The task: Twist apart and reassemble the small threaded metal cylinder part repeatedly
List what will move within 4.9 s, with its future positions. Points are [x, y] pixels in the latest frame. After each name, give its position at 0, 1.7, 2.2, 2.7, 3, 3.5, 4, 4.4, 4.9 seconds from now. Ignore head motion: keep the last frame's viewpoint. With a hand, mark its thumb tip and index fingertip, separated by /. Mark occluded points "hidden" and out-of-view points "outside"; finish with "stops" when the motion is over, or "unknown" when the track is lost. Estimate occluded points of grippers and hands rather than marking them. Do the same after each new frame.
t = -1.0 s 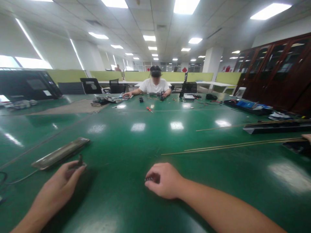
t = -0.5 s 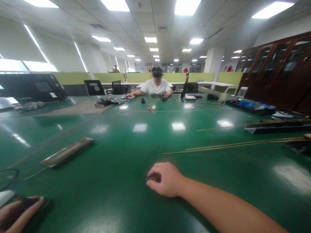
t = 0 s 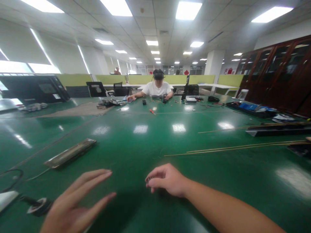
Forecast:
metal cylinder with threaded shaft: [39, 206] [39, 206] [99, 179] [131, 165] [144, 159] [147, 171] stops
small coiled metal sleeve: [148, 183] hidden hidden hidden hidden [159, 169] stops
right hand: [146, 186]/[145, 183] [146, 202]/[142, 194] [146, 203]/[143, 196] [148, 192]/[145, 186] [158, 173]/[154, 164] [158, 176]/[154, 167] [156, 174]/[153, 172] stops

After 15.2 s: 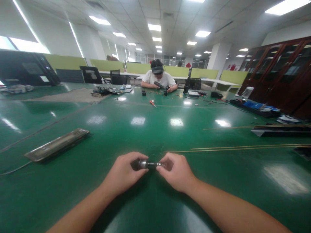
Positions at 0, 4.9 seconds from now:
metal cylinder with threaded shaft: [142, 164] [76, 150]
left hand: [146, 169]/[148, 161] [91, 148]/[86, 137]
right hand: [159, 168]/[161, 168] [144, 200]/[145, 190]

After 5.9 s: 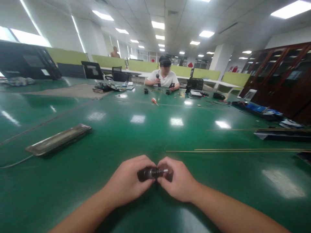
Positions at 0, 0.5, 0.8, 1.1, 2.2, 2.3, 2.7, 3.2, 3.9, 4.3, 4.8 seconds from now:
left hand: [152, 178]/[157, 174] [154, 177]/[158, 165] [154, 177]/[158, 165] [153, 177]/[157, 165] [153, 176]/[156, 167] stops
right hand: [161, 181]/[158, 172] [159, 177]/[155, 173] [158, 175]/[155, 173] [158, 174]/[155, 174] [159, 173]/[158, 173] stops

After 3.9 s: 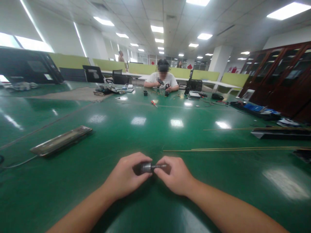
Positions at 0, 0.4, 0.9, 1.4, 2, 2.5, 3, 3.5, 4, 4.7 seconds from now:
metal cylinder with threaded shaft: [145, 168] [145, 168] [145, 168] [145, 168] [145, 168] [146, 168] [144, 167] [143, 166] [141, 165] [137, 159]
left hand: [149, 172]/[152, 164] [149, 172]/[153, 165] [149, 172]/[152, 165] [150, 172]/[153, 165] [150, 172]/[153, 165] [150, 172]/[153, 165] [148, 171]/[151, 164] [147, 169]/[150, 163] [146, 168]/[149, 162] [142, 162]/[142, 155]

